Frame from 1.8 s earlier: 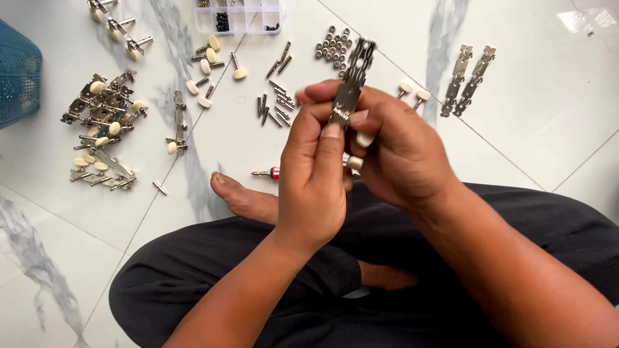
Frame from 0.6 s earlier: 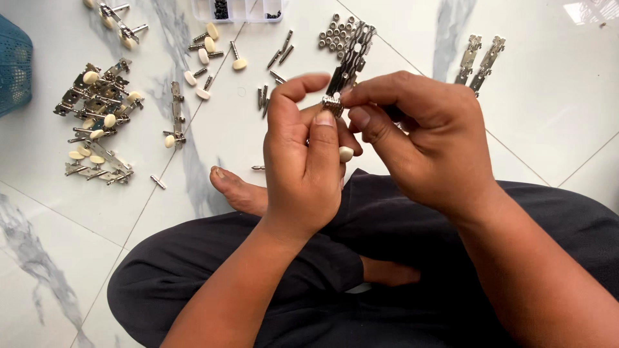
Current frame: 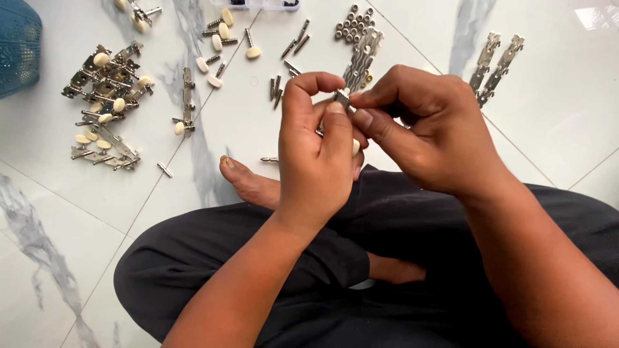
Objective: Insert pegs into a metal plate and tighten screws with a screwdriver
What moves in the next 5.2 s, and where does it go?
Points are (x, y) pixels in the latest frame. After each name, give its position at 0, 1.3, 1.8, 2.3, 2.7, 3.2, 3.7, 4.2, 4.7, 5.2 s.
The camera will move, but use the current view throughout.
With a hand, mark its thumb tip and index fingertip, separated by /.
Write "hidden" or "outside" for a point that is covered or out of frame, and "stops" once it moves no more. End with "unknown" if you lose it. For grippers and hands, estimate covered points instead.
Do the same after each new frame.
metal tuner plate: (352, 79) (366, 79) (361, 82) (374, 71) (385, 76) (281, 8) (283, 2) outside outside outside
tuning peg with cream knob: (348, 102) (357, 101) (353, 105) (383, 103) (393, 95) (299, 24) (302, 16) outside outside outside
left hand: (333, 106)/(336, 90) (341, 107)/(350, 89) (342, 110)/(347, 98) (353, 109)/(355, 75) (372, 112)/(384, 77) (284, 40)/(295, 24) (286, 34)/(308, 15) (239, 42)/(267, 5) (209, 34)/(234, 5) (236, 26)/(263, 8)
right hand: (357, 113)/(365, 110) (376, 111)/(369, 99) (371, 118)/(368, 112) (467, 57)/(461, 42) (417, 66)/(406, 75) (409, 51)/(407, 43) outside outside outside (383, 22)/(379, 20)

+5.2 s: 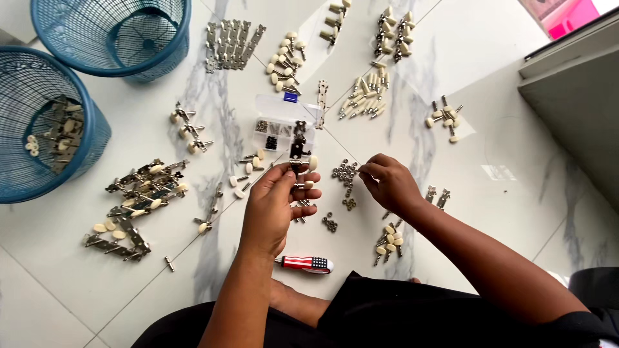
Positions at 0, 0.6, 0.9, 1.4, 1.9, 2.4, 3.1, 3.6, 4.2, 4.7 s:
metal tuner plate: (297, 153) (303, 159) (321, 160) (334, 167) (361, 178) (361, 183) (365, 187) (381, 201) (391, 203) (395, 210)
tuning peg with cream knob: (306, 162) (310, 169) (328, 173) (341, 178) (357, 191) hidden hidden hidden hidden hidden
left hand: (287, 174)/(304, 166) (296, 177)/(304, 172) (313, 178)/(319, 167) (326, 185)/(334, 172) (349, 195)/(358, 190) (349, 196)/(356, 191) (346, 197)/(357, 186) (359, 210)/(371, 195) (381, 226)/(375, 216) (379, 227)/(376, 215)
right hand: (364, 173)/(361, 172) (359, 150)/(357, 148) (342, 178)/(341, 176) (343, 180)/(345, 172) (360, 193)/(360, 190) (363, 188)/(364, 188) (363, 188)/(373, 180) (367, 202)/(375, 199) (388, 213)/(390, 207) (393, 219)/(392, 211)

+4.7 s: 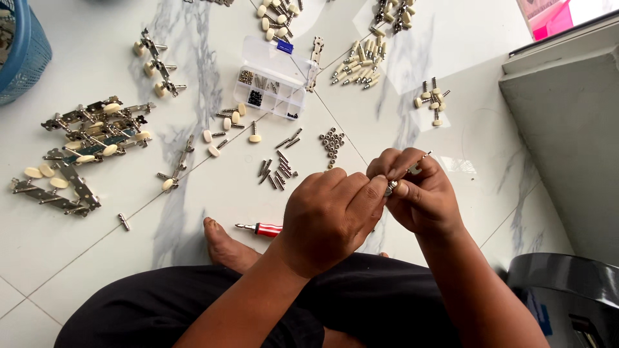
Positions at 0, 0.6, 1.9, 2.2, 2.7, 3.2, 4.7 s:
metal tuner plate: (399, 179) (415, 211) (329, 161) (338, 167) (345, 165) (328, 160) (342, 156)
tuning peg with cream knob: hidden (400, 216) (333, 177) (335, 186) (344, 186) (323, 183) (351, 169)
cream roller post with metal tip: hidden hidden (368, 91) (367, 92) (365, 97) (368, 162) hidden
left hand: (382, 195)/(381, 182) (399, 222)/(392, 212) (324, 163)/(328, 175) (336, 170)/(331, 186) (342, 168)/(346, 186) (323, 162)/(331, 180) (340, 163)/(338, 164)
right hand: (395, 188)/(394, 181) (410, 224)/(422, 213) (373, 92)/(373, 90) (369, 94)/(375, 95) (369, 98)/(373, 103) (378, 167)/(376, 163) (343, 155)/(343, 150)

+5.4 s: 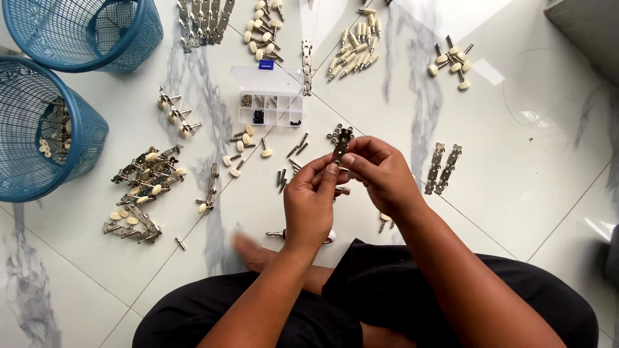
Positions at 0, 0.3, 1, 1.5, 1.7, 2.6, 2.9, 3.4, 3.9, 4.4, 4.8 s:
metal tuner plate: (338, 157) (344, 156) (343, 161) (304, 139) (285, 133) (208, 131) (201, 130) (209, 126) (248, 126) (272, 129) (272, 129)
tuning peg with cream knob: (341, 168) (336, 163) (325, 152) (318, 144) (300, 140) (220, 127) (215, 126) (223, 125) (262, 128) (285, 136) (288, 134)
American flag pattern screwdriver: (327, 236) (327, 236) (327, 236) (327, 236) (302, 236) (267, 101) (236, 103) (242, 95) (310, 112) (309, 119) (311, 118)
left hand: (333, 165)/(336, 157) (335, 169)/(332, 153) (346, 178)/(343, 151) (314, 158)/(310, 136) (296, 153)/(293, 132) (220, 144)/(211, 134) (214, 143)/(206, 131) (221, 141)/(213, 130) (256, 142)/(250, 127) (277, 146)/(276, 130) (280, 147)/(279, 131)
right hand: (346, 152)/(344, 147) (341, 155)/(346, 148) (337, 158)/(341, 159) (350, 181)/(348, 174) (318, 238)/(320, 217) (284, 109)/(289, 79) (255, 109)/(253, 80) (265, 101)/(264, 73) (348, 108)/(355, 83) (345, 115)/(352, 90) (347, 113)/(354, 93)

